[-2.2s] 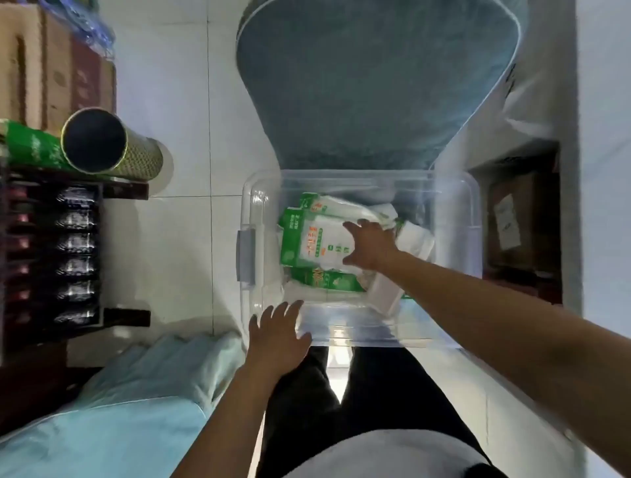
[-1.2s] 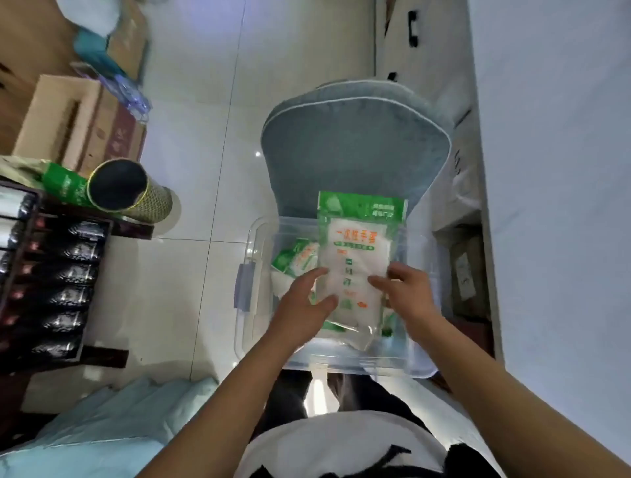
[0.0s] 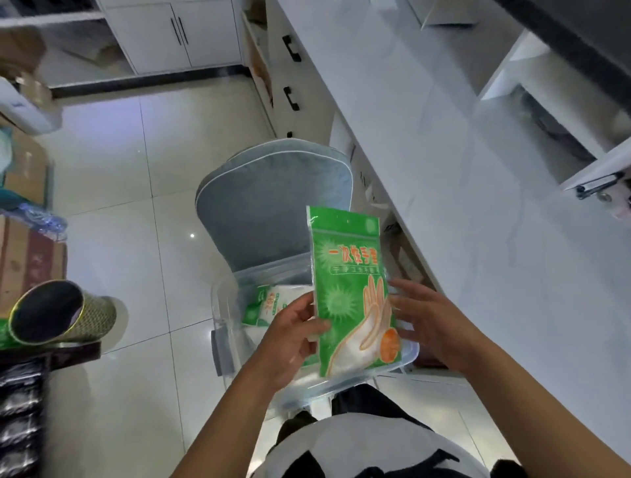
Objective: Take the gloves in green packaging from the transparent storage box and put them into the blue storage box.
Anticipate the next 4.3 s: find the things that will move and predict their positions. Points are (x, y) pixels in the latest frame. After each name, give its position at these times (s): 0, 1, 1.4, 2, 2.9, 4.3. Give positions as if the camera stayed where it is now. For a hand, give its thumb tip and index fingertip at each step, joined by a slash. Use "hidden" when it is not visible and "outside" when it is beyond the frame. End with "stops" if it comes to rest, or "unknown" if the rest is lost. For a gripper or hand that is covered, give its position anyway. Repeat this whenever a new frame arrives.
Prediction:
green glove packet: (351, 293) (381, 322) (386, 324) (374, 304) (391, 329) hidden
green glove packet: (279, 304) (280, 299) (275, 309) (284, 332) (384, 320) outside
left hand: (335, 327)/(336, 295) (311, 297)/(313, 280) (312, 301)/(303, 297) (272, 350)/(278, 333) (344, 332)/(355, 300) outside
right hand: (387, 301)/(385, 281) (393, 358)/(392, 343) (395, 362)/(393, 346) (387, 329)/(382, 315) (433, 334)/(417, 329) outside

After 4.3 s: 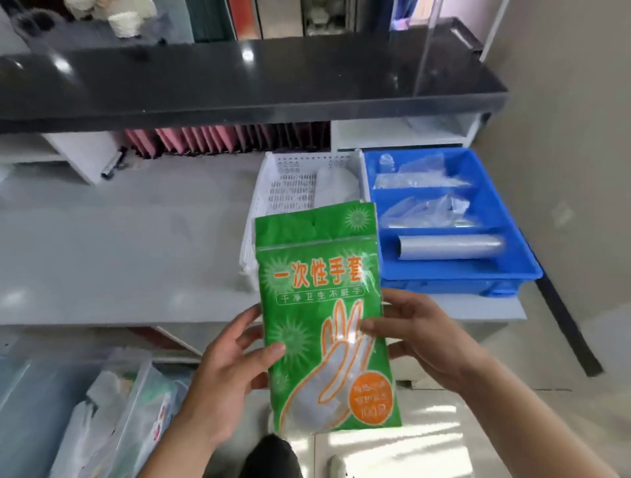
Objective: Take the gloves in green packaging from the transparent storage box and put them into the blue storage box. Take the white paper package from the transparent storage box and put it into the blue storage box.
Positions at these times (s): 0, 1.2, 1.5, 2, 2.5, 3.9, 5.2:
green glove packet: (325, 320) (443, 95) (431, 140) (436, 145) (445, 128) (419, 147) hidden
green glove packet: (321, 315) (435, 109) (414, 154) (412, 157) (429, 131) hidden hidden
left hand: (281, 353)/(275, 307) (387, 191)/(394, 169) (407, 190)/(415, 170) (410, 171)/(431, 156) (417, 174)/(404, 157) (301, 342)/(267, 315) outside
right hand: (361, 326)/(349, 304) (485, 113)/(468, 103) (442, 156)/(422, 152) (427, 152)/(415, 145) (441, 169)/(433, 152) (332, 342)/(321, 301) (81, 435)/(87, 420)

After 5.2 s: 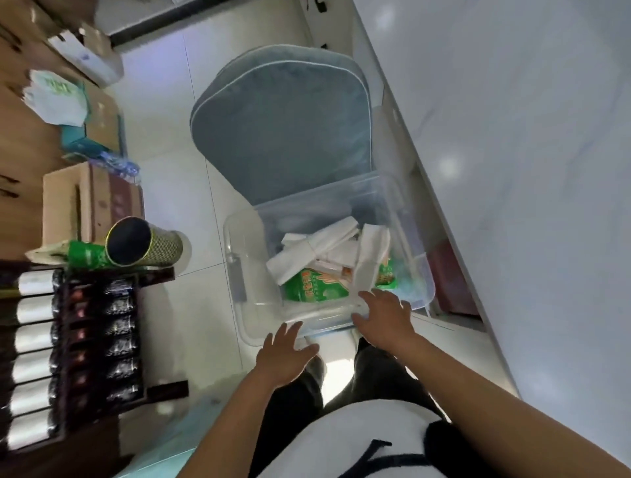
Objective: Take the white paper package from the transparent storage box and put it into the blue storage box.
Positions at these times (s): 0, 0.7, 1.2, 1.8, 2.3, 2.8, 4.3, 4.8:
white rubber-banded package: (370, 258) (356, 252) (361, 257) (304, 247) (310, 269) (375, 302) (317, 228) (268, 235)
left hand: (316, 342)/(299, 318) (304, 317)/(303, 306) (291, 294)/(294, 285) (297, 265)/(299, 251) (311, 270)/(316, 265) (311, 312)/(316, 301) (298, 240)/(308, 223) (258, 229)/(276, 222)
right hand: (352, 312)/(360, 291) (349, 275)/(369, 264) (368, 262)/(376, 263) (318, 258)/(326, 251) (327, 260)/(315, 260) (384, 310)/(389, 303) (342, 235)/(337, 223) (293, 240)/(293, 218)

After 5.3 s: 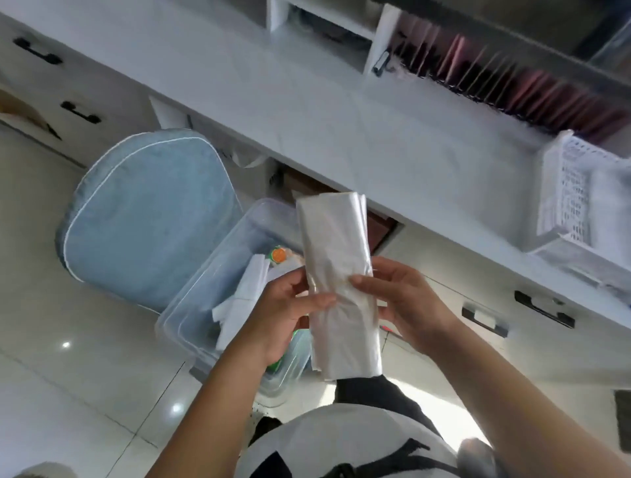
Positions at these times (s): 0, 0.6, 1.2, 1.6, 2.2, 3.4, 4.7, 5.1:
white rubber-banded package: (339, 285) (507, 322) outside outside outside outside outside outside
left hand: (338, 294)/(335, 272) (580, 329)/(558, 308) outside outside outside outside outside outside
right hand: (351, 282)/(343, 270) (585, 341)/(569, 320) outside outside outside outside outside outside

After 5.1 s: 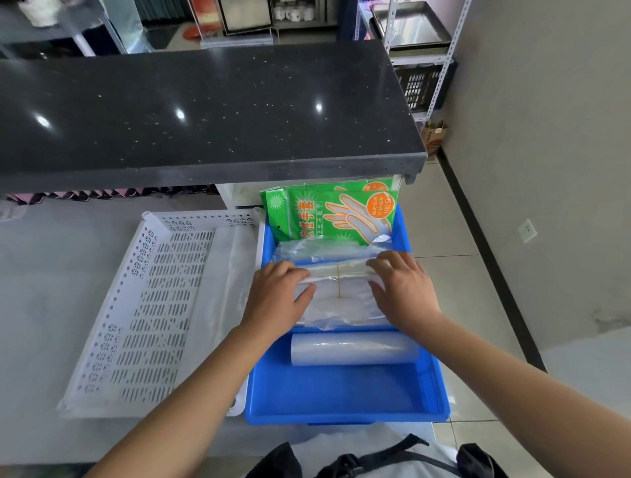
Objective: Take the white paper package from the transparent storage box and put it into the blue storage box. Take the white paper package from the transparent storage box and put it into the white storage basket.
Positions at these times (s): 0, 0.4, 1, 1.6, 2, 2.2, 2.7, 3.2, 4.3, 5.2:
left hand: (311, 286)/(306, 271) (318, 293)/(320, 273) (301, 287)/(308, 269) (326, 301)/(321, 278) (264, 365)/(256, 330) (232, 464)/(205, 418) outside outside outside outside
right hand: (374, 283)/(371, 265) (368, 284)/(360, 272) (383, 284)/(371, 269) (361, 295)/(365, 273) (330, 348)/(326, 312) (280, 447)/(270, 396) outside outside outside outside

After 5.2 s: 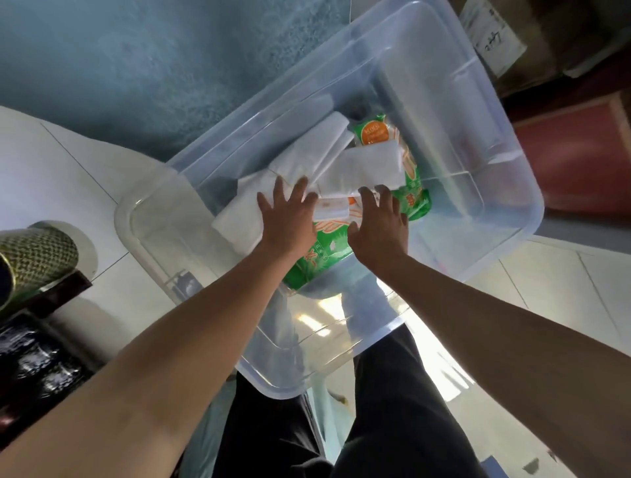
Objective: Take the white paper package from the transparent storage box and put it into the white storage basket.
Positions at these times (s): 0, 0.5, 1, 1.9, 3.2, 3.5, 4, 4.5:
white rubber-banded package: (284, 180) (289, 181) (293, 175) (286, 341) outside outside outside outside
white rubber-banded package: (347, 171) (332, 186) (320, 214) (457, 305) outside outside outside outside
left hand: (308, 222)/(312, 192) (292, 213)/(270, 176) (284, 202)/(278, 189) (289, 390)/(290, 344) unknown
right hand: (357, 224)/(364, 188) (355, 200)/(354, 150) (333, 227)/(343, 201) (508, 368)/(477, 323) outside outside unknown

